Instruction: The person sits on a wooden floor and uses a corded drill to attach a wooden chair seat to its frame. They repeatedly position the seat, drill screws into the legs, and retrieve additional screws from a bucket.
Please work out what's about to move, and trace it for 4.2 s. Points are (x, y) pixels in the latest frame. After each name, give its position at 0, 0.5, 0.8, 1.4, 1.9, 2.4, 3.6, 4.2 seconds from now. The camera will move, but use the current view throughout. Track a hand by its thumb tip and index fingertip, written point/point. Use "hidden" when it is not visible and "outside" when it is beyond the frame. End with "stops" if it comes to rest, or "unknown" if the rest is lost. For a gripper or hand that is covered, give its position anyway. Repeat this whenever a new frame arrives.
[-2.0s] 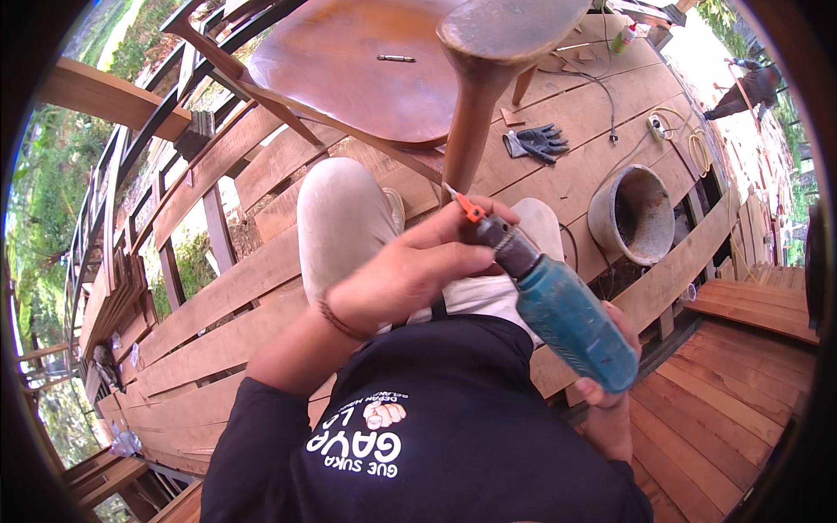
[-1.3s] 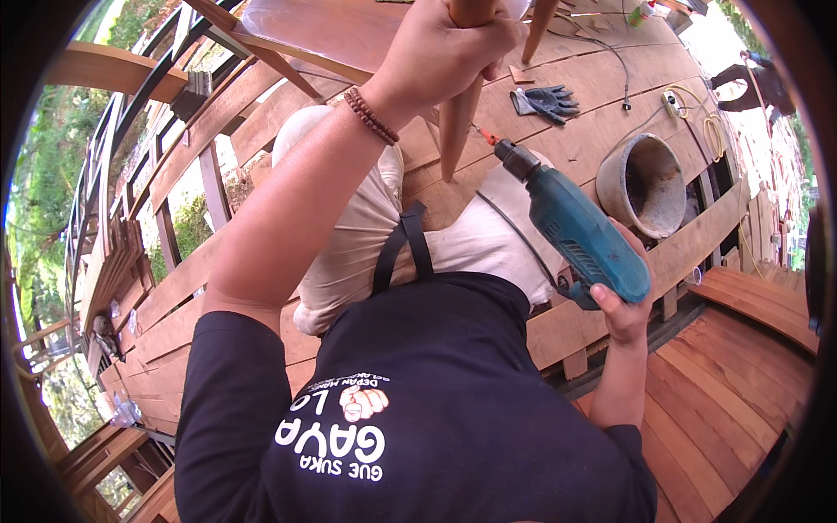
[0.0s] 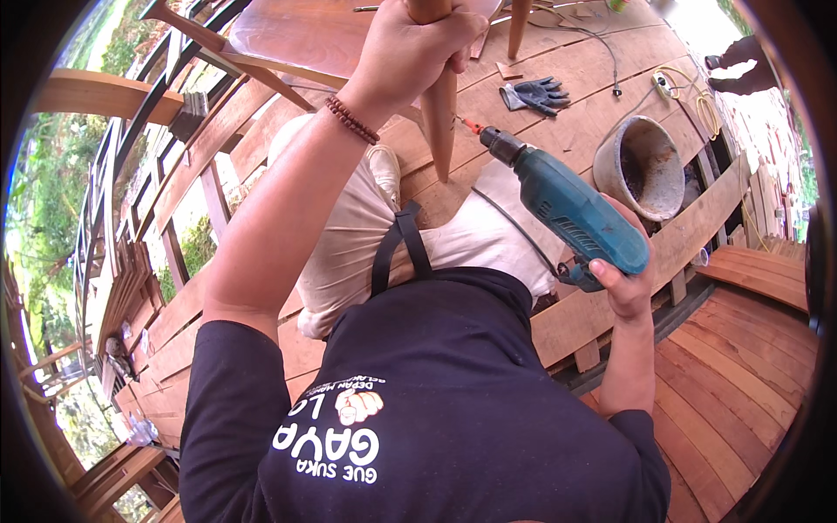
teal corded drill: (573, 211) (575, 203) (577, 200) (578, 197) (577, 193) (576, 186) (572, 181) (554, 180)
drill bit with orange collar: (471, 126) (473, 125) (474, 125) (476, 125) (473, 124) (469, 122) (465, 122) (454, 122)
right hand: (595, 262)/(602, 198) (600, 256)/(604, 193) (605, 252)/(603, 190) (605, 246)/(603, 187) (603, 239)/(603, 181) (606, 235)/(606, 169) (605, 226)/(599, 157) (586, 222)/(582, 162)

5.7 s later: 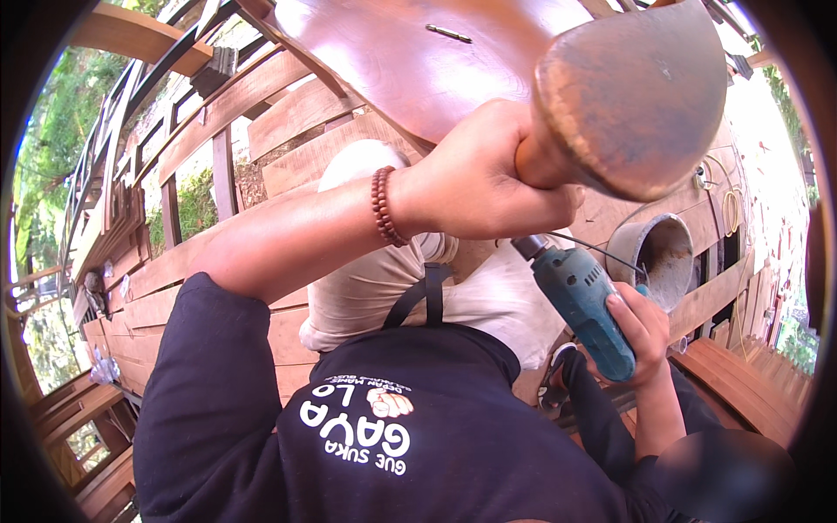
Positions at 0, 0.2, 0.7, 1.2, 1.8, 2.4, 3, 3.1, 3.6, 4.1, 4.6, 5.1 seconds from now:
teal corded drill: (577, 298) (576, 301) (579, 287) (580, 281) (617, 301) (515, 306) (509, 296) (511, 295) (516, 301) (549, 307) (554, 292) (553, 282)
drill bit with orange collar: hidden hidden hidden (501, 197) (618, 179) (546, 203) (533, 190) (532, 192) (544, 211) (634, 201) (579, 219) (580, 213)
left hand: (558, 204)/(561, 187) (558, 211)/(562, 194) (578, 191)/(562, 181) (559, 167)/(543, 159) (518, 300)/(514, 242) (562, 260)/(554, 261) (552, 236)/(542, 245) (550, 236)/(541, 241) (546, 257)/(545, 254) (549, 306)/(539, 298) (531, 302)/(527, 291) (537, 281)/(529, 268)
right hand: (588, 347)/(613, 295) (584, 349)/(609, 299) (591, 333)/(612, 288) (594, 325)/(613, 281) (589, 352)/(640, 327) (494, 347)/(535, 310) (491, 343)/(530, 322) (493, 342)/(530, 322) (554, 230)/(538, 213) (628, 203)/(620, 199) (562, 217)/(559, 217) (671, 244)/(669, 243)

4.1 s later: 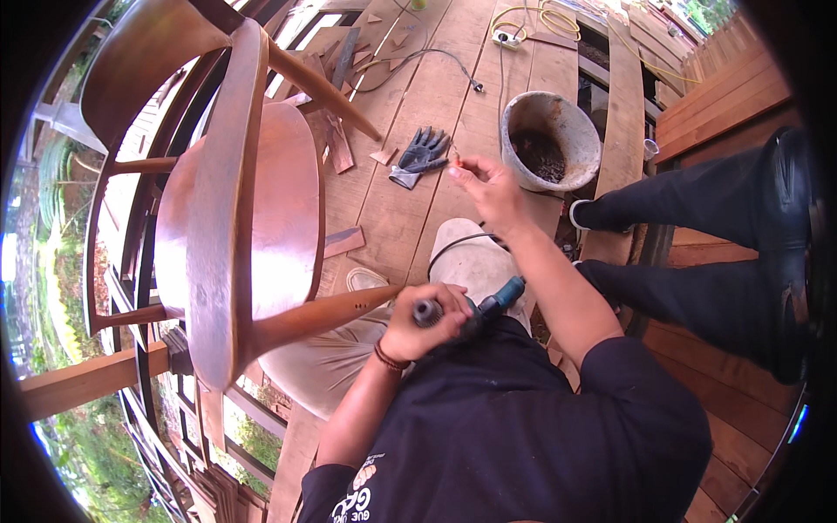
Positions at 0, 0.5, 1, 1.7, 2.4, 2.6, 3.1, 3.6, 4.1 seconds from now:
teal corded drill: (464, 318) (461, 301) (458, 293) (454, 287) stops
drill bit with orange collar: (456, 160) (481, 185) (460, 202) stops
grey bucket of screws: (551, 141) (551, 141) (551, 141) (551, 141) (551, 141) (551, 141) (551, 141) (553, 149) (531, 136)
left hand: (463, 317)/(450, 321) (449, 329)/(433, 330) (439, 312)/(423, 313) (429, 295)/(413, 303) (429, 288)/(412, 296) (428, 288)/(411, 297) (428, 287)/(412, 293) stops
right hand: (453, 169)/(449, 170) (468, 202)/(467, 203) (543, 119)/(542, 119) (560, 168)/(553, 165) (558, 175)/(552, 175) (555, 177)/(551, 177) (562, 149)/(563, 147) (599, 168)/(600, 178) (578, 149)/(584, 159)

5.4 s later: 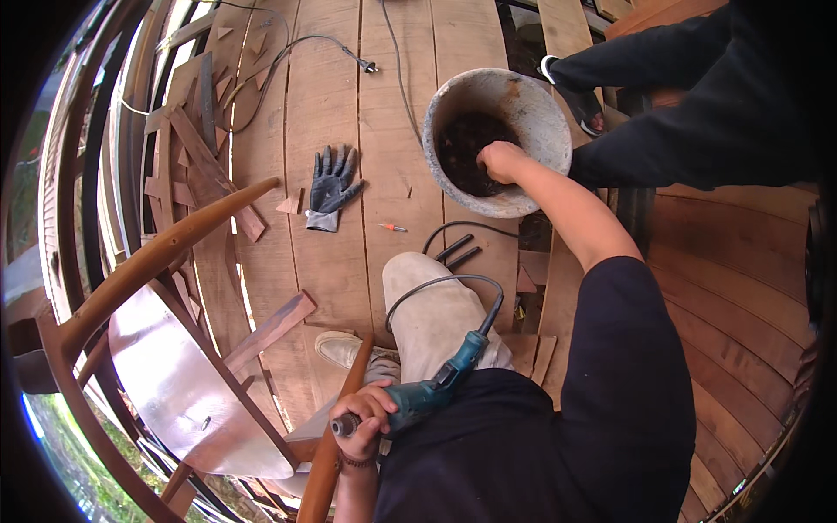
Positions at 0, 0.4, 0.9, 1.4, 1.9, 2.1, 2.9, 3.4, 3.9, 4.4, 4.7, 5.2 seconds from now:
teal corded drill: (413, 400) (407, 403) (414, 395) (437, 424) (479, 471) (477, 469) (450, 421) (473, 483) (449, 490) (440, 495) (452, 494) (479, 477)
small dark screw: hidden hidden hidden (543, 224) (534, 173) (525, 189) (429, 289) (348, 405) (340, 434) (334, 437) (336, 431) (340, 428)
left hand: (378, 420)/(368, 421) (372, 416)/(366, 416) (364, 398)/(360, 391) (397, 428)/(388, 425) (475, 473)/(463, 476) (473, 470)/(462, 474) (407, 411)/(401, 407) (481, 489)/(469, 488) (469, 496)/(456, 498) (464, 501)/(452, 501) (474, 499)/(460, 500) (490, 484)/(482, 482)
right hand: (494, 169)/(484, 169) (486, 175)/(480, 174) (485, 159)/(489, 153) (529, 243)/(529, 239) (530, 178)/(544, 165) (527, 202)/(529, 189) (431, 293)/(431, 287) (359, 408)/(357, 396) (353, 433)/(349, 426) (341, 438)/(335, 434) (346, 434)/(339, 428) (348, 423)/(339, 418)

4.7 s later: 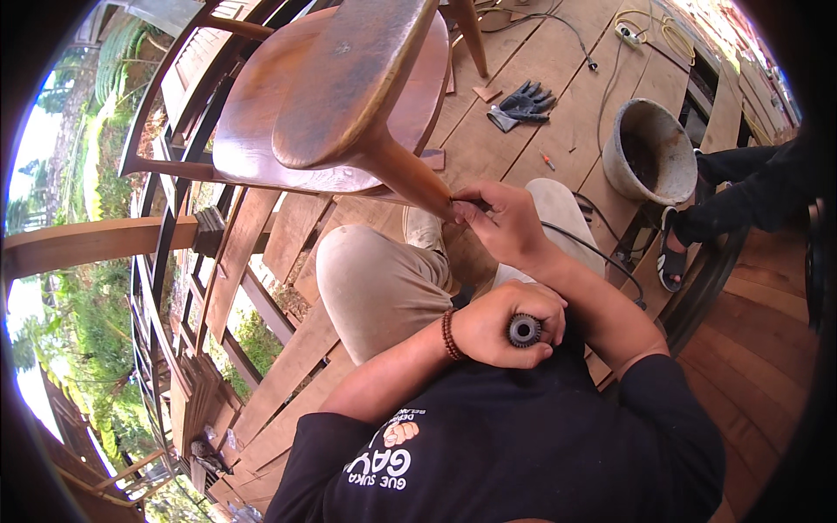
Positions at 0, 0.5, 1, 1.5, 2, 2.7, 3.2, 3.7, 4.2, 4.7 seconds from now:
teal corded drill: (528, 329) (569, 323) (570, 318) (558, 318) (554, 318) (546, 323) (516, 320) (509, 324) stops
grey bucket of screws: (650, 153) (650, 153) (650, 153) (650, 153) (650, 153) (655, 154) (615, 204) (604, 222) stops
left hand: (546, 353)/(533, 343) (567, 347)/(561, 339) (567, 341)/(560, 332) (564, 344)/(560, 336) (563, 344)/(557, 336) (522, 346)/(504, 341) (479, 321)/(458, 315) (467, 306)/(454, 298) stops
right hand: (458, 208)/(459, 198) (469, 201)/(467, 189) (470, 203)/(467, 192) (473, 200)/(467, 189) (467, 203)/(466, 194) (637, 177)/(643, 174) (583, 248)/(586, 242) (632, 223)/(631, 223) (595, 233)/(590, 231) (597, 226)/(590, 217)

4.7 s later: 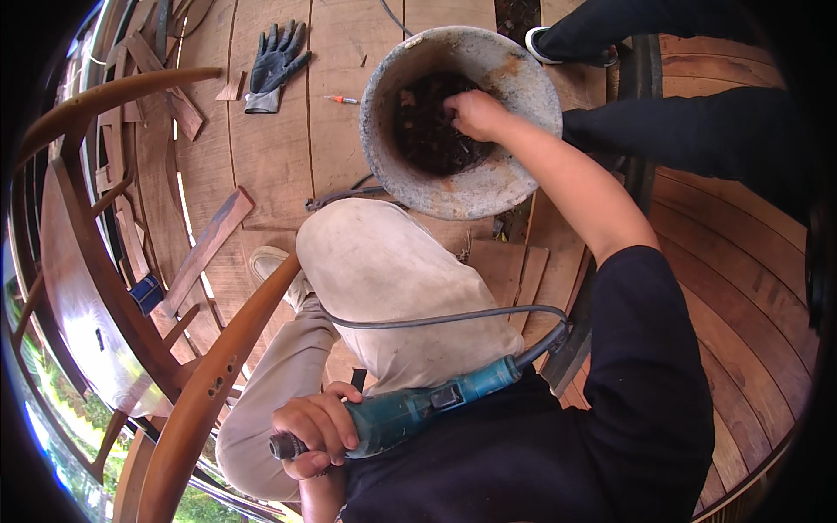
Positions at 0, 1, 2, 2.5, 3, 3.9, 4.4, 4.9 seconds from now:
left hand: (324, 458)/(313, 451) (323, 456)/(311, 449) (321, 455)/(312, 449) (322, 456)/(313, 450) (326, 457)/(315, 451) (314, 450)/(305, 443) (309, 448)/(300, 442) (316, 456)/(308, 450)
right hand: (461, 121)/(447, 115) (468, 130)/(463, 133) (448, 109)/(433, 101) (462, 132)/(450, 131) (436, 109)/(417, 105) (522, 169)/(515, 164) (532, 161)/(541, 152) (470, 142)/(463, 143)

